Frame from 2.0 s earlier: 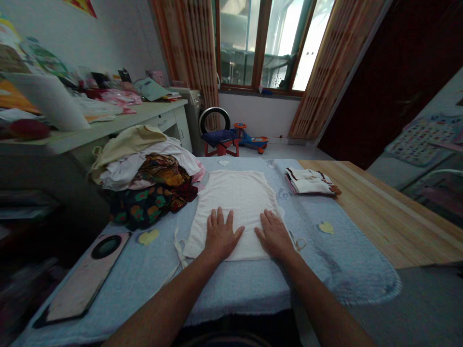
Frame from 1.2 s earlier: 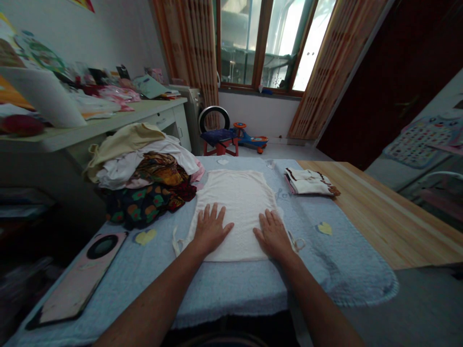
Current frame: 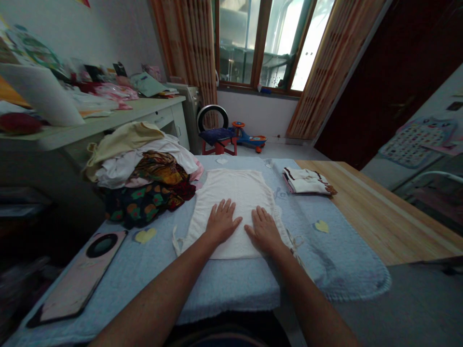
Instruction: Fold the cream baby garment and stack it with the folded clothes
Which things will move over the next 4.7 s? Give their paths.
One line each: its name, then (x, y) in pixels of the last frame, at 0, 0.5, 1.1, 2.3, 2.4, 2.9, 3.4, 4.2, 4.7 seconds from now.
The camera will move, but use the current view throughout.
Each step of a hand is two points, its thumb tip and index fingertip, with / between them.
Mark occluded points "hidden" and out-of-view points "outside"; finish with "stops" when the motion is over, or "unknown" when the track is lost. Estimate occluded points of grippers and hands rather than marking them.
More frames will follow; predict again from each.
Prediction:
right hand: (246, 226)/(253, 211) (250, 221)/(258, 208) (252, 225)/(260, 210) (252, 225)/(259, 211) (252, 225)/(259, 211) (256, 212)/(259, 203) (250, 214)/(258, 202) (251, 215)/(255, 203) (251, 219)/(258, 207)

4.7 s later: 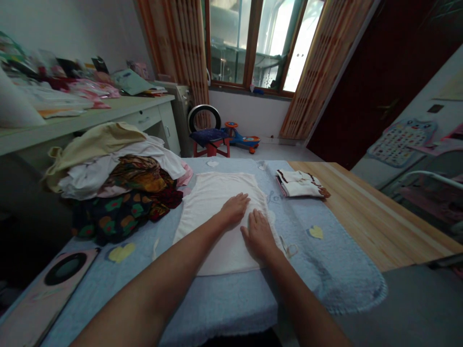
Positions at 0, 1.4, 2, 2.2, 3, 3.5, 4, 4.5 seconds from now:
left hand: (245, 207)/(250, 200) (220, 207)/(219, 196) (232, 206)/(231, 195) (245, 204)/(245, 194) (267, 204)/(266, 195) (255, 203)/(261, 191) (244, 200)/(248, 189) (254, 203)/(250, 198)
right hand: (243, 227)/(250, 213) (248, 240)/(254, 223) (270, 232)/(275, 231) (270, 234)/(275, 233) (272, 239)/(271, 238) (266, 246)/(263, 240) (261, 251)/(256, 241) (259, 252)/(253, 243)

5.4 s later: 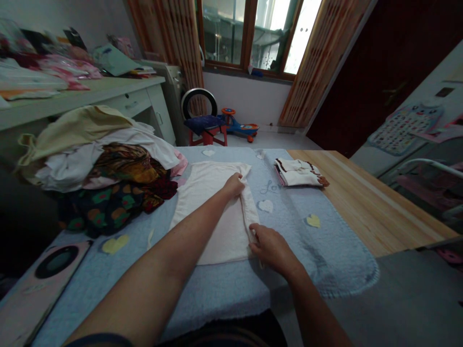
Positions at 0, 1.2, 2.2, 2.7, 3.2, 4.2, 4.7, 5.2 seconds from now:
left hand: (243, 189)/(245, 181) (237, 187)/(238, 180) (244, 202)/(244, 197) (243, 205)/(241, 192) (244, 201)/(241, 189) (242, 200)/(241, 190) (244, 202)/(242, 192) (239, 197)/(239, 188)
right hand: (254, 244)/(250, 233) (250, 254)/(244, 241) (257, 204)/(252, 206) (245, 174)/(244, 168) unknown

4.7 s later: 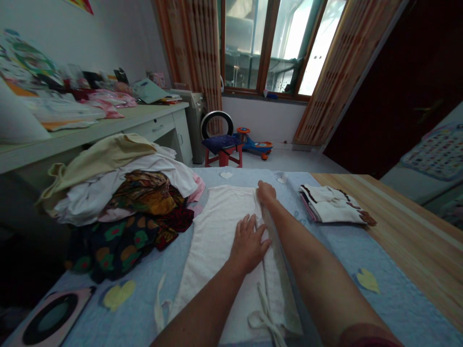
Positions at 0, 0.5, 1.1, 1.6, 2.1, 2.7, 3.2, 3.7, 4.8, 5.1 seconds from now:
left hand: (269, 241)/(266, 227) (262, 233)/(262, 221) (264, 235)/(263, 222) (264, 235)/(263, 222) (260, 233)/(260, 220) (259, 233)/(260, 222) (260, 235)/(265, 231) (264, 241)/(269, 243) (280, 298)/(282, 285) (282, 316)/(289, 302)
right hand: (262, 188)/(259, 185) (263, 202)/(258, 198) (265, 191)/(263, 186) (263, 189)/(262, 186) (262, 215)/(258, 212) (265, 233)/(260, 226) (271, 248)/(264, 237) (273, 262)/(268, 258) (281, 240)/(273, 234) (266, 221)/(261, 221)

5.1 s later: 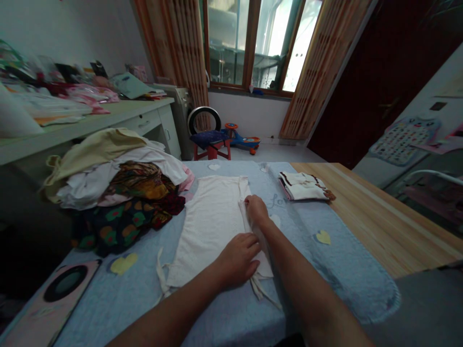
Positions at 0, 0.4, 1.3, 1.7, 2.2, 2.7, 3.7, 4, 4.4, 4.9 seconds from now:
left hand: (258, 265)/(263, 255) (257, 264)/(260, 260) (257, 267)/(261, 264) (258, 268)/(261, 269) (258, 272)/(262, 277) (262, 276)/(273, 274) (254, 289)/(262, 299) (253, 265)/(264, 269) (200, 231)/(204, 221) (191, 232)/(181, 238)

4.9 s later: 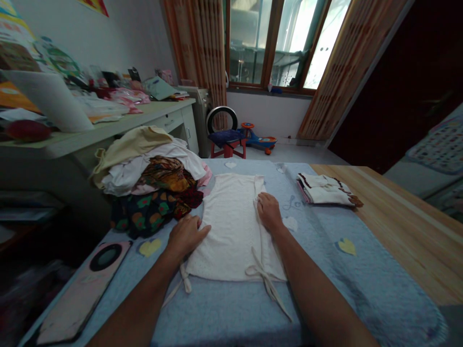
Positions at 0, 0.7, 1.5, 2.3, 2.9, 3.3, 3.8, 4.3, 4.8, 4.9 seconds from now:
left hand: (208, 225)/(199, 230) (206, 224)/(202, 220) (206, 229)/(204, 226) (231, 230)/(237, 219) (254, 191)/(259, 188) (261, 177)/(264, 174) (264, 176)/(261, 175) stops
right hand: (259, 202)/(257, 196) (257, 205)/(255, 197) (226, 218)/(224, 206) (264, 192)/(259, 190) (260, 191)/(258, 187) (263, 191)/(259, 190) (264, 192)/(261, 188) stops

